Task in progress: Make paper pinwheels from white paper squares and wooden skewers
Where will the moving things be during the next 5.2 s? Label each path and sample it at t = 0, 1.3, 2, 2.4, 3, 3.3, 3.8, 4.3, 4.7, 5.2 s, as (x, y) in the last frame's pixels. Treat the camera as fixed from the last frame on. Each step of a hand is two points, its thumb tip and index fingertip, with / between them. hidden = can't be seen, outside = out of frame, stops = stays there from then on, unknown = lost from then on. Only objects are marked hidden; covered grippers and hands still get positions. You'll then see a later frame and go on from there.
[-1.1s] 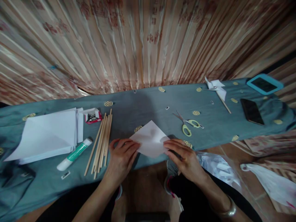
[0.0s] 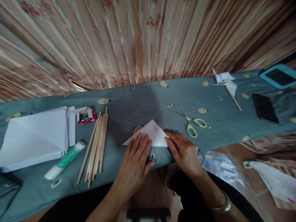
white paper square: (151, 136) (151, 133) (153, 136) (153, 137) (152, 138) (153, 140) (150, 141) (156, 144) (153, 146) (154, 148)
left hand: (152, 159)/(152, 141) (155, 159)/(150, 140) (154, 160)/(156, 144) (146, 159)/(148, 143) (133, 149)/(131, 134) (134, 145)/(133, 130) (144, 154)/(152, 154) (138, 157)/(148, 157) (135, 158)/(146, 152) (140, 166)/(146, 160)
right hand: (168, 139)/(165, 134) (152, 141)/(154, 130) (182, 146)/(178, 131) (170, 146)/(172, 132) (169, 148)/(169, 138) (173, 148)/(172, 147) (170, 156)/(163, 150) (182, 147)/(169, 142) (174, 154)/(166, 148) (171, 154)/(166, 153)

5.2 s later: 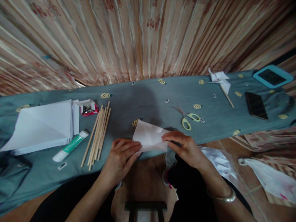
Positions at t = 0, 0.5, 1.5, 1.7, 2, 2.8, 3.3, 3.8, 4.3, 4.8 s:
white paper square: (150, 137) (146, 135) (143, 135) (143, 135) (143, 135) (143, 133) (144, 133) stops
left hand: (138, 152)/(143, 147) (139, 153)/(142, 139) (151, 160)/(152, 143) (151, 160)/(152, 143) (151, 160)/(152, 142) (152, 160)/(151, 142) (151, 160)/(151, 142) (151, 160)/(151, 142) (150, 160)/(152, 142) (147, 161)/(151, 144)
right hand: (165, 142)/(161, 142) (158, 134)/(155, 131) (155, 130)/(152, 127) (155, 130)/(152, 126) (155, 130)/(152, 126) (153, 130)/(154, 125) (152, 134)/(157, 121) (163, 134)/(169, 120) (163, 144)/(154, 136) (160, 146)/(153, 141)

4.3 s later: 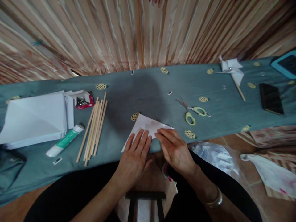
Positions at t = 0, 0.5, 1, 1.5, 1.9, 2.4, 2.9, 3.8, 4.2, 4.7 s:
white paper square: (146, 128) (145, 128) (144, 132) (142, 132) (141, 124) (144, 125) (144, 125) (145, 124) (149, 123) (150, 121)
left hand: (149, 156)/(151, 138) (146, 157)/(150, 139) (122, 163)/(127, 146) (123, 160)/(118, 141) (126, 139)/(133, 125) (130, 139)/(137, 133) (139, 146)/(138, 133) (129, 128)/(126, 123) (140, 129)/(141, 126) (135, 119)/(136, 118)
right hand: (163, 140)/(154, 132) (160, 142)/(152, 137) (161, 143)/(153, 137) (153, 134)/(156, 117) (160, 130)/(152, 126) (160, 137)/(152, 135) (161, 137)/(152, 135) (161, 135)/(153, 133) (159, 133)/(150, 131) (183, 120)/(174, 115)

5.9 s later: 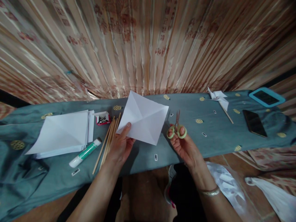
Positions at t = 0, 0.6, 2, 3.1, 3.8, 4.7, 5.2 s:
white paper square: (142, 118) (144, 122) (134, 118) stops
green-handled scissors: (177, 126) (169, 127) (154, 154) stops
left hand: (131, 123)/(129, 120) (140, 129)/(133, 121) (131, 126)/(125, 120) stops
right hand: (180, 128)/(173, 127) (157, 134)/(161, 128) (153, 166)/(146, 160) (152, 168)/(146, 161) stops

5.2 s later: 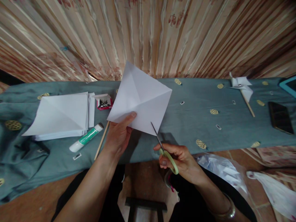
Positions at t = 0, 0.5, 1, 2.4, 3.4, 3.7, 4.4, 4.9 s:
white paper square: (141, 102) (141, 103) (141, 102) (150, 108) stops
left hand: (137, 113)/(130, 103) (138, 112)/(129, 102) (138, 113)/(130, 104) (146, 118)/(138, 108) (145, 118)/(138, 108) (146, 118)/(138, 106) stops
right hand: (157, 162)/(154, 152) (157, 162)/(154, 152) (157, 164)/(154, 153) (160, 160)/(154, 150) (160, 160)/(155, 150) (159, 160)/(156, 151) (160, 159)/(156, 151) (160, 160)/(156, 146)

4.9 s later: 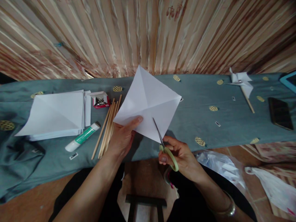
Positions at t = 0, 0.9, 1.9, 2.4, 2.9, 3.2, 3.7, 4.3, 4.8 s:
white paper square: (148, 107) (150, 109) (150, 109) (151, 110) (152, 111) (152, 111) (150, 109) (146, 108) (162, 129)
green-handled scissors: (162, 142) (163, 143) (163, 142) (163, 143) (163, 143) (163, 143) (162, 144) (210, 121) (196, 120)
left hand: (144, 116)/(134, 103) (146, 118)/(136, 102) (146, 119)/(135, 103) (146, 119)/(137, 104) (146, 120)/(139, 106) (147, 120)/(139, 106) (145, 118)/(136, 104) (143, 116)/(136, 106) (158, 130)/(153, 124)
right hand: (157, 158)/(154, 144) (158, 158)/(153, 145) (158, 158)/(157, 151) (158, 157)/(158, 155) (157, 157)/(159, 154) (157, 157)/(157, 154) (158, 158)/(155, 153) (195, 132)/(194, 122) (184, 129)/(187, 118)

